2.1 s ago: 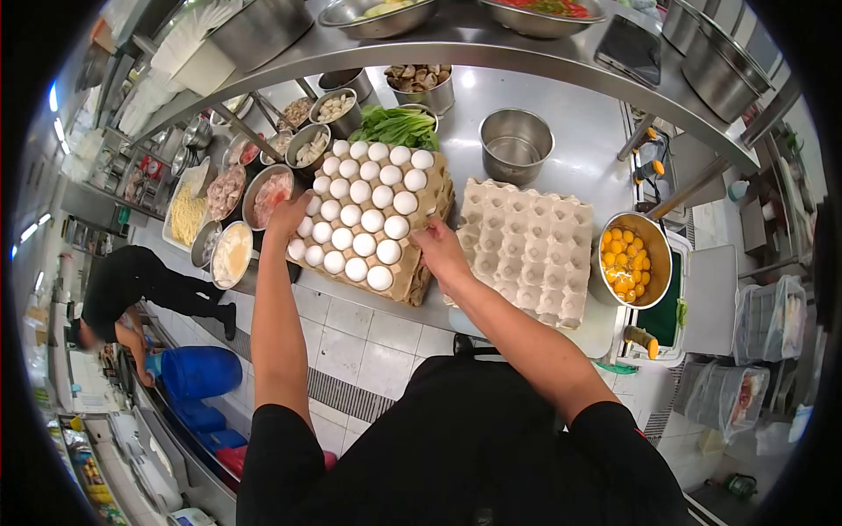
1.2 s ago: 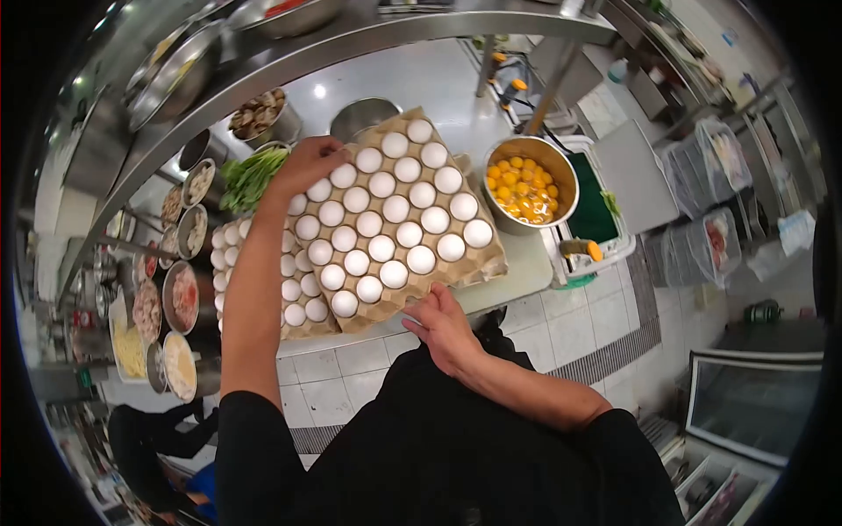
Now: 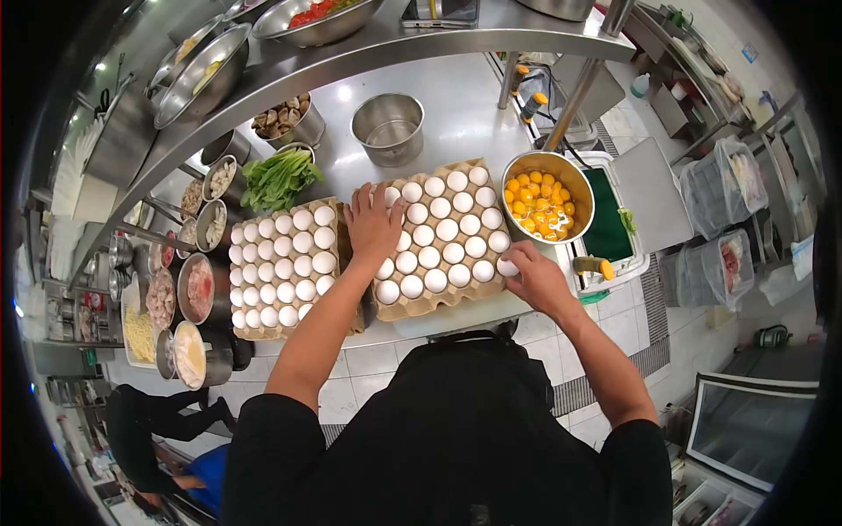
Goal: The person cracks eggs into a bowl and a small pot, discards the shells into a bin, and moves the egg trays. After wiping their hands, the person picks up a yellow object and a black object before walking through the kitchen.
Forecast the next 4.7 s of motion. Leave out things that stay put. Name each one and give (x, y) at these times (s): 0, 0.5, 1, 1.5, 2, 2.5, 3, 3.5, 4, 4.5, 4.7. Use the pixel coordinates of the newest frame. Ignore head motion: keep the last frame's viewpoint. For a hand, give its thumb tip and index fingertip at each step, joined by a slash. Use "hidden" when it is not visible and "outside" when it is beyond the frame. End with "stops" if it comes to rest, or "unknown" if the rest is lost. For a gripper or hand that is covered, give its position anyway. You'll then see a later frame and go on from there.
brown cardboard egg tray: (437, 238) (431, 237) (419, 230) (429, 237) (439, 236) stops
white egg: (507, 266) (493, 275) (452, 257) (500, 245) (592, 212) (566, 129) (553, 176) hidden hidden hidden hidden
white egg: (387, 292) (387, 292) (389, 277) (384, 293) (385, 293) (501, 187) (541, 176) (587, 162) (576, 139) (572, 171) (603, 158)
left hand: (399, 201)/(383, 181) (361, 252)/(360, 247) (351, 280)/(341, 257) (382, 305)/(369, 288) (389, 300)/(377, 283) (518, 165)/(511, 151) (556, 183)/(566, 162) (581, 123)/(585, 134) (569, 147)/(568, 126) (568, 179)/(582, 156) (490, 144)/(477, 131)
right hand: (512, 278)/(508, 258) (494, 275)/(491, 257) (440, 250)/(423, 253) (495, 237)/(475, 238) (606, 201)/(593, 191) (580, 116)/(574, 111) (565, 168)/(552, 163) (585, 168)/(591, 143) (584, 126)/(572, 121) (563, 172)/(559, 164) (597, 152)/(597, 148)

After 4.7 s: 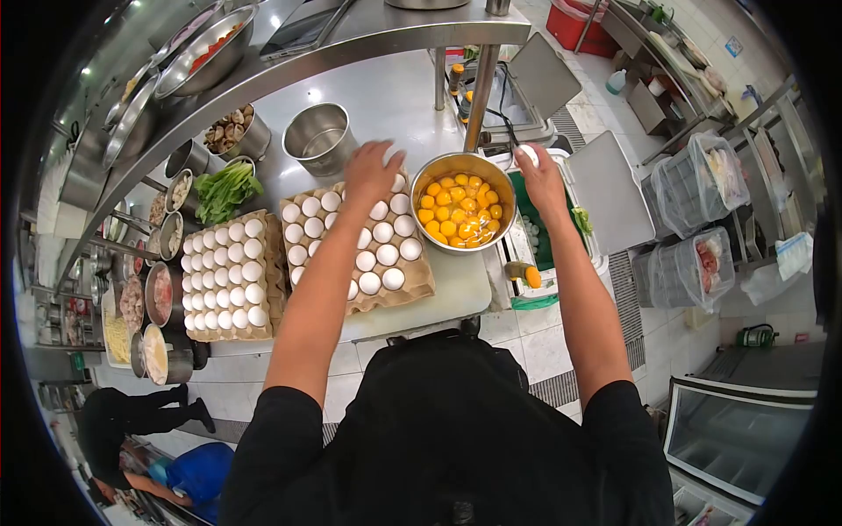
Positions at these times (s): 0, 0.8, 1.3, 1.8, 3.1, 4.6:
white egg: (528, 155) (517, 194) hidden hidden hidden hidden
white egg: (410, 249) (410, 249) (396, 258) (522, 134) (554, 193) hidden
white egg: (396, 183) (396, 183) (373, 175) (405, 154) (489, 159) hidden
left hand: (398, 150)/(388, 137) (378, 176)/(373, 164) (375, 173)/(377, 162) (423, 145)/(426, 134) (464, 118)/(477, 125) (386, 211)/(395, 191)
right hand: (515, 149)/(522, 144) (526, 175)/(543, 166) (401, 265)/(398, 260) (503, 119)/(520, 118) (485, 174)/(493, 141) (390, 239)/(390, 235)

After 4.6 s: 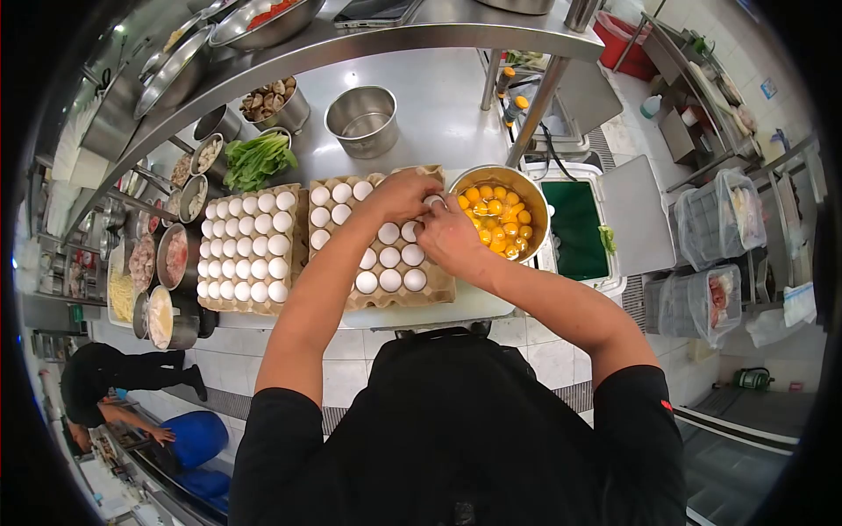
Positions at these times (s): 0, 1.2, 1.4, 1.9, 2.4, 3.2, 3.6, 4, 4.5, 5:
white egg: (435, 230) (526, 162) (513, 187) (584, 174) hidden hidden hidden hidden hidden hidden
white egg: (433, 201) (503, 160) (489, 181) (546, 162) (542, 134) (562, 180) hidden hidden hidden hidden
white egg: hidden hidden hidden hidden hidden hidden (408, 208) (405, 190) (541, 136) (505, 200)
white egg: (417, 185) (417, 185) (417, 185) (417, 185) (417, 185) (411, 183) (408, 183) (350, 159) (499, 144) (485, 193)
left hand: (429, 202)/(439, 184) (525, 173)/(533, 147) (510, 193)/(516, 174) (573, 173)/(565, 147) (519, 141)/(514, 131) (464, 161)/(473, 140) (409, 180)/(410, 165) (344, 136)/(352, 135) (516, 149)/(516, 132) (501, 204)/(503, 187)
right hand: (431, 232)/(430, 227) (545, 148)/(531, 143) (523, 176)/(508, 175) (584, 165)/(606, 144) (549, 122)/(545, 117) (563, 171)/(570, 158) (423, 209)/(419, 204) (412, 195)/(403, 184) (551, 124)/(544, 118) (509, 187)/(498, 192)

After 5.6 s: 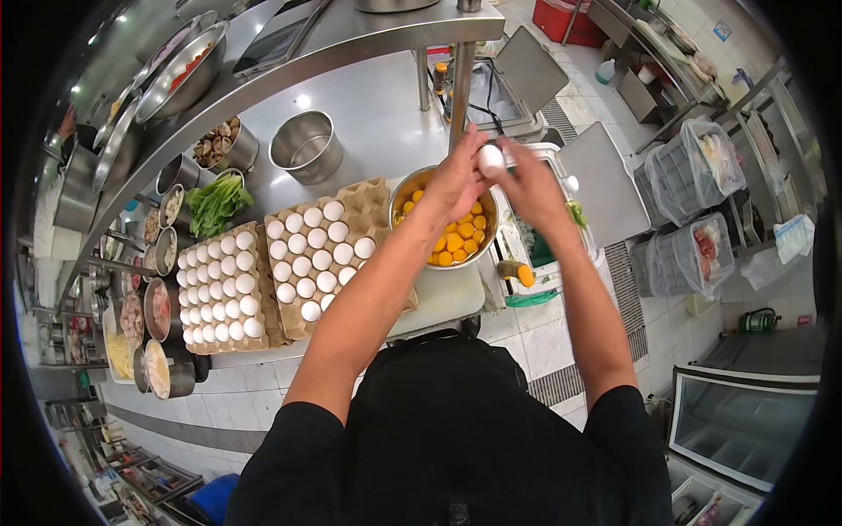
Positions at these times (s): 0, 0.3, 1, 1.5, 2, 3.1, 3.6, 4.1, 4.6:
white egg: (489, 159) (481, 122) (446, 192) (492, 179) hidden hidden hidden hidden hidden
white egg: (376, 294) (376, 294) (376, 294) (376, 294) (374, 294) (452, 190) hidden hidden hidden
white egg: (363, 248) (363, 248) (363, 248) (363, 248) (321, 207) (420, 195) (503, 129) (451, 172) (441, 193)
left hand: (478, 127)/(495, 137) (447, 135)/(447, 131) (439, 202)/(448, 179) (359, 221)/(361, 202) (316, 192)/(325, 192) (433, 199)/(439, 176) (466, 132)/(472, 127) (447, 176)/(453, 154) (431, 200)/(440, 177)
right hand: (496, 163)/(507, 137) (487, 107)/(486, 105) (445, 185)/(445, 188) (492, 179)/(503, 161) (381, 300)/(368, 280) (451, 194)/(453, 171) (494, 128)/(507, 113) (456, 156)/(451, 157) (441, 194)/(443, 185)

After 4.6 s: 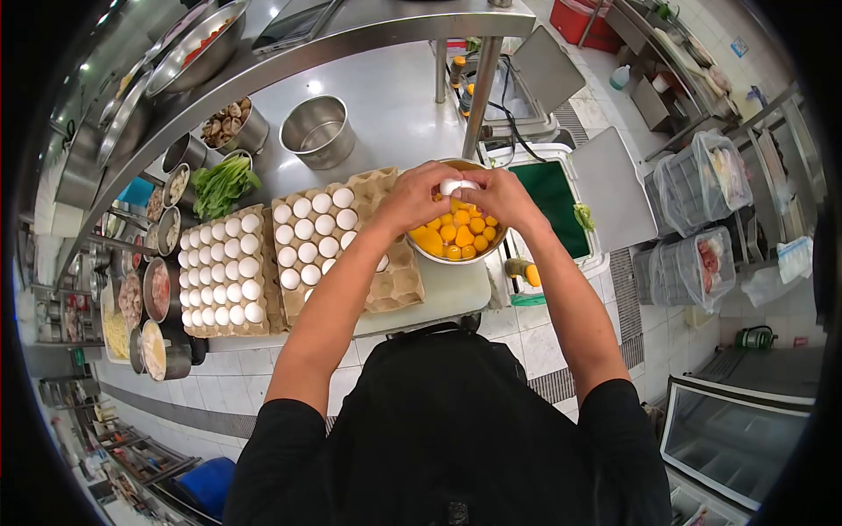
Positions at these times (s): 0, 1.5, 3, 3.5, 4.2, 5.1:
white egg: (382, 262) (485, 141) hidden hidden hidden hidden
white egg: (342, 197) (446, 146) (468, 168) hidden hidden hidden
white egg: (358, 288) (358, 288) (358, 288) (358, 288) (425, 195) (456, 190)
white egg: (346, 218) (346, 218) (346, 218) (346, 218) (336, 189) (428, 193)
left hand: (446, 193)/(455, 171) (461, 150)/(462, 125) (458, 172)/(469, 147) (353, 195)/(355, 169) (335, 164)/(345, 163) (447, 197)/(452, 176)
right hand: (457, 188)/(458, 179) (502, 123)/(494, 119) (474, 152)/(465, 157) (510, 160)/(524, 140) (416, 201)/(425, 177) (457, 187)/(456, 180)

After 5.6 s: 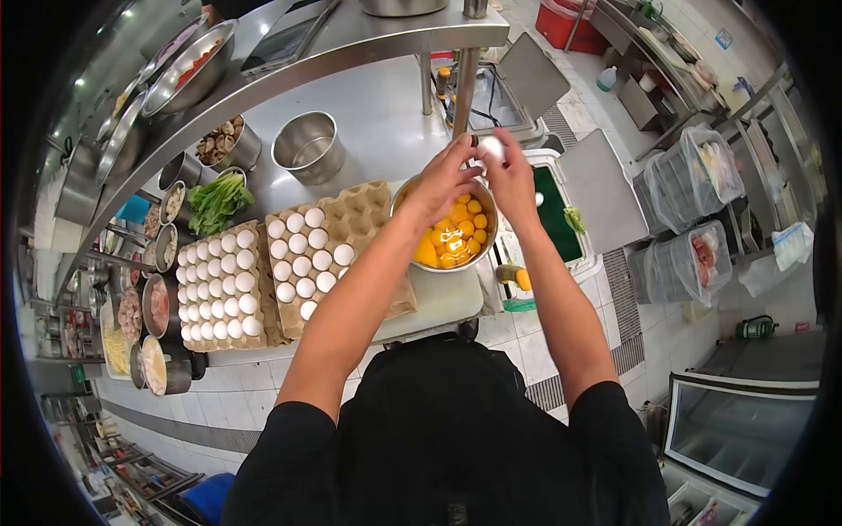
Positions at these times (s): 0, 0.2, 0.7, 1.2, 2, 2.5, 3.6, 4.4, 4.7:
white egg: (489, 149) (475, 131) (435, 188) hidden hidden hidden hidden hidden hidden
white egg: (343, 254) (343, 254) (343, 254) (343, 254) (475, 139) (460, 165) hidden hidden hidden
white egg: (314, 217) (314, 217) (314, 217) (314, 217) (319, 197) (434, 164) (474, 133) (506, 160) hidden
left hand: (469, 137)/(474, 138) (446, 147)/(444, 139) (433, 198)/(438, 179) (313, 203)/(313, 181) (319, 168)/(324, 163) (456, 172)/(461, 151) (450, 150)/(445, 138) (393, 180)/(401, 154) (316, 243)/(317, 224)
right hand: (484, 149)/(493, 127) (478, 116)/(477, 116) (444, 183)/(443, 182) (495, 168)/(505, 153) (482, 127)/(486, 124) (465, 156)/(456, 150) (478, 120)/(475, 119) (503, 154)/(508, 141) (373, 252)/(370, 231)

